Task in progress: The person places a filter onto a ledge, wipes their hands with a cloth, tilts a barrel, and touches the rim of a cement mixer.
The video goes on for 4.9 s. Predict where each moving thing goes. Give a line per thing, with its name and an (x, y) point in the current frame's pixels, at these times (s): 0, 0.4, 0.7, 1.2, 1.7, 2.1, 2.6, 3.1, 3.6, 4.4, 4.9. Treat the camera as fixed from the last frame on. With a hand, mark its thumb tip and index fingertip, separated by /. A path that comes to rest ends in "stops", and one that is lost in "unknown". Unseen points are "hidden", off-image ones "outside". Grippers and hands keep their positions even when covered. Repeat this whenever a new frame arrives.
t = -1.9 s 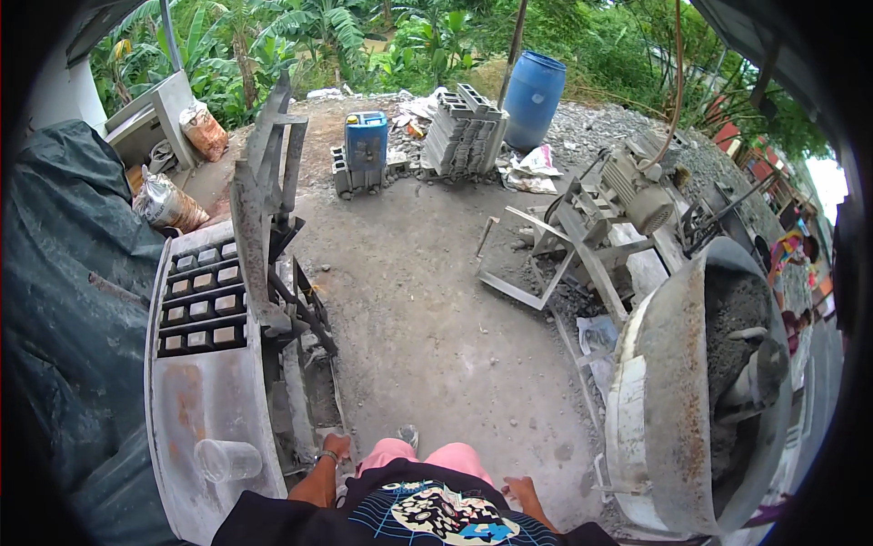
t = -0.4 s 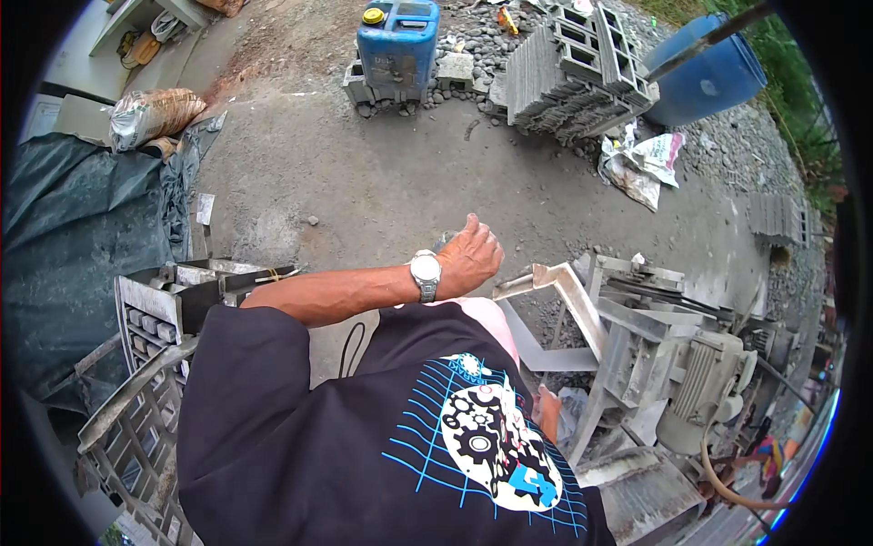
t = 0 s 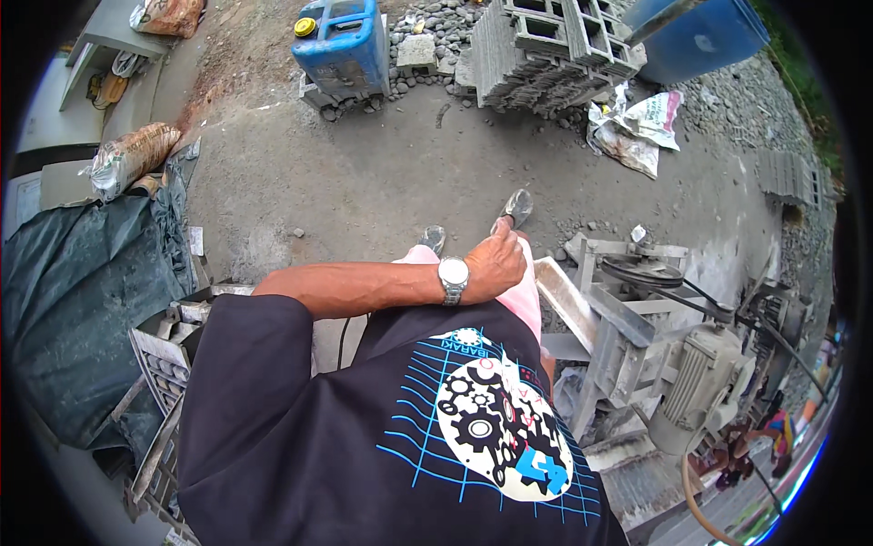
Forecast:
large blue plastic barrel: (693, 37) (693, 37) (693, 37) (693, 37) (693, 37) (693, 37) (693, 37) (693, 37) (693, 37) (727, 11) (730, 5)
left hand: (510, 266)/(510, 253) (661, 210)/(658, 198) (716, 218)/(717, 204) (741, 204)/(744, 195) (753, 196)/(754, 190) (746, 188)/(746, 184) (621, 156)/(613, 153) (672, 144)/(660, 137) (705, 63)/(699, 66) (743, 9)/outside (744, 6)/outside
right hand: (533, 345)/(533, 347) (625, 258)/(618, 261) (674, 239)/(666, 239) (644, 264)/(633, 269) (667, 256)/(657, 261) (686, 243)/(678, 247) (718, 230)/(711, 233) (739, 188)/(733, 193) (742, 171)/(738, 177) (748, 93)/(745, 96) (726, 88)/(723, 92)

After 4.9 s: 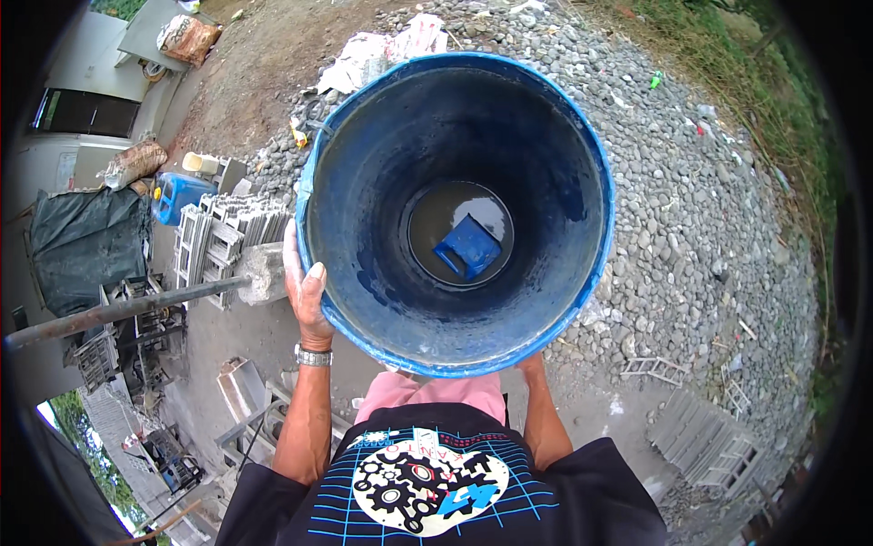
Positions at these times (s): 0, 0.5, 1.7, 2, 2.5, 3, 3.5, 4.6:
large blue plastic barrel: (454, 216) (455, 224) (486, 201) stops
left hand: (317, 272)/(297, 222) (317, 286)/(292, 236) (361, 387)/(362, 385) (340, 446)/(348, 447) (364, 439)/(369, 440) (296, 415)/(308, 417) (252, 399)/(260, 400) (201, 387)/(208, 384)
right hand: (512, 341)/(511, 342) (530, 309)/(524, 309) (492, 372)/(498, 374) (447, 363)/(449, 357) (308, 346)/(319, 345) (286, 329)/(293, 326) (195, 327)/(201, 324) (163, 340)/(164, 336)

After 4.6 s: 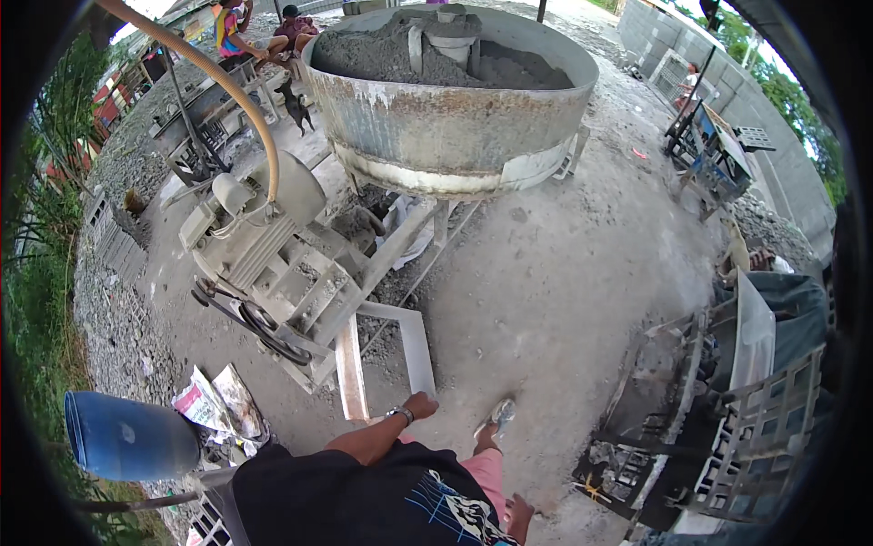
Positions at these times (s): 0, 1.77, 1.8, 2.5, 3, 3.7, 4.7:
left hand: (438, 406)/(427, 406) (554, 75)/(546, 85) (554, 75)/(545, 86) (556, 81)/(536, 89) (564, 79)/(562, 93) (555, 83)/(537, 93) (565, 77)/(555, 89)
right hand: (517, 494)/(515, 497) (667, 331)/(663, 338) (671, 324)/(667, 331) (678, 271)/(675, 279) (666, 245)/(664, 254) (677, 268)/(675, 278) (673, 265)/(671, 272)

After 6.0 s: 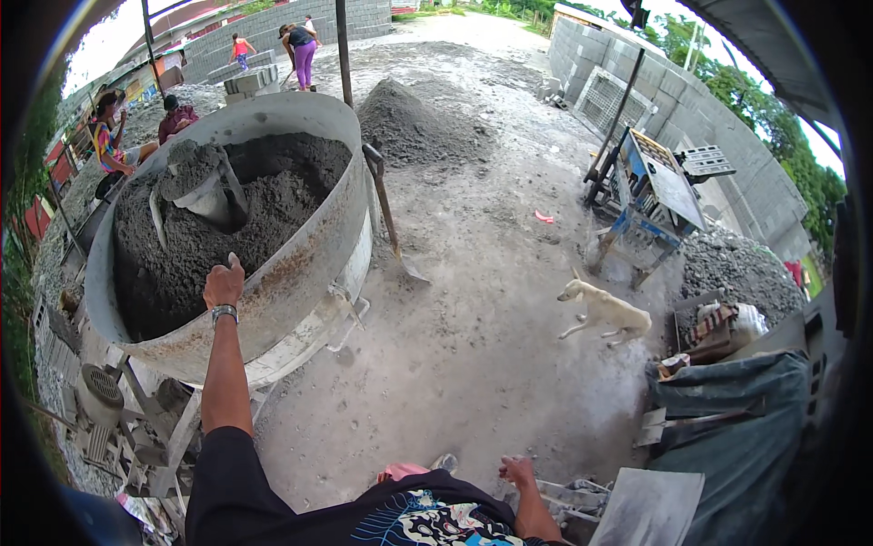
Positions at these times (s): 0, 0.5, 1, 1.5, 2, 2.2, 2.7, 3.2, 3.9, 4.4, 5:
right hand: (503, 459)/(503, 463) (505, 460)/(504, 465) (503, 460)/(503, 465) (502, 460)/(503, 464) (503, 458)/(503, 461) (503, 456)/(503, 460) (503, 455)/(503, 460) (503, 454)/(503, 459) (502, 454)/(502, 458) (480, 428)/(483, 437) (479, 426)/(482, 430)

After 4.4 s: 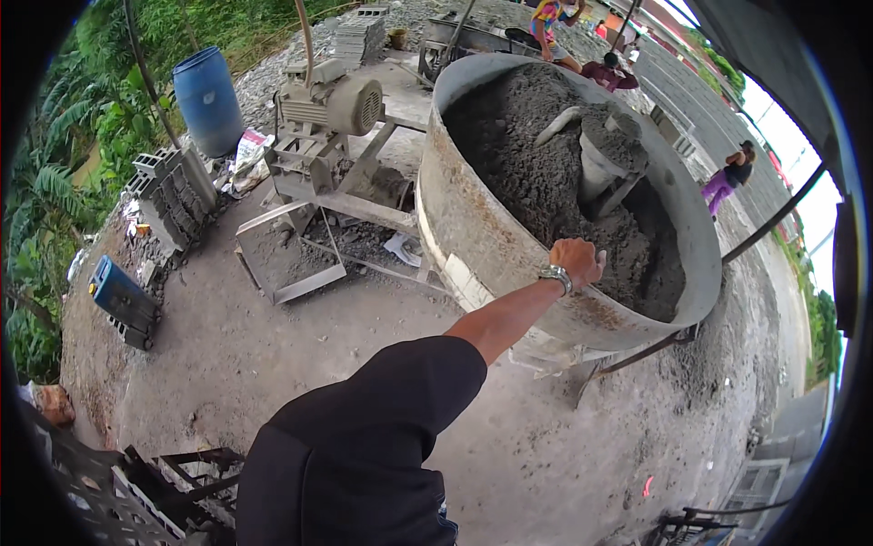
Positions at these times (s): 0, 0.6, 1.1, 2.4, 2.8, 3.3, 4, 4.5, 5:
left hand: (603, 256)/(584, 262) (597, 251)/(572, 251) (594, 247)/(568, 246) (595, 246)/(569, 246) (598, 252)/(573, 252) (597, 247)/(573, 244) (596, 243)/(567, 245) (579, 220)/(552, 217) (564, 417)/(549, 417)
right hand: (462, 510)/(452, 513) (466, 510)/(459, 511) (430, 530)/(424, 529) (439, 530)/(433, 529) (437, 533)/(432, 532) (439, 535)/(433, 534) (441, 530)/(434, 529) (484, 538)/(475, 536) outside

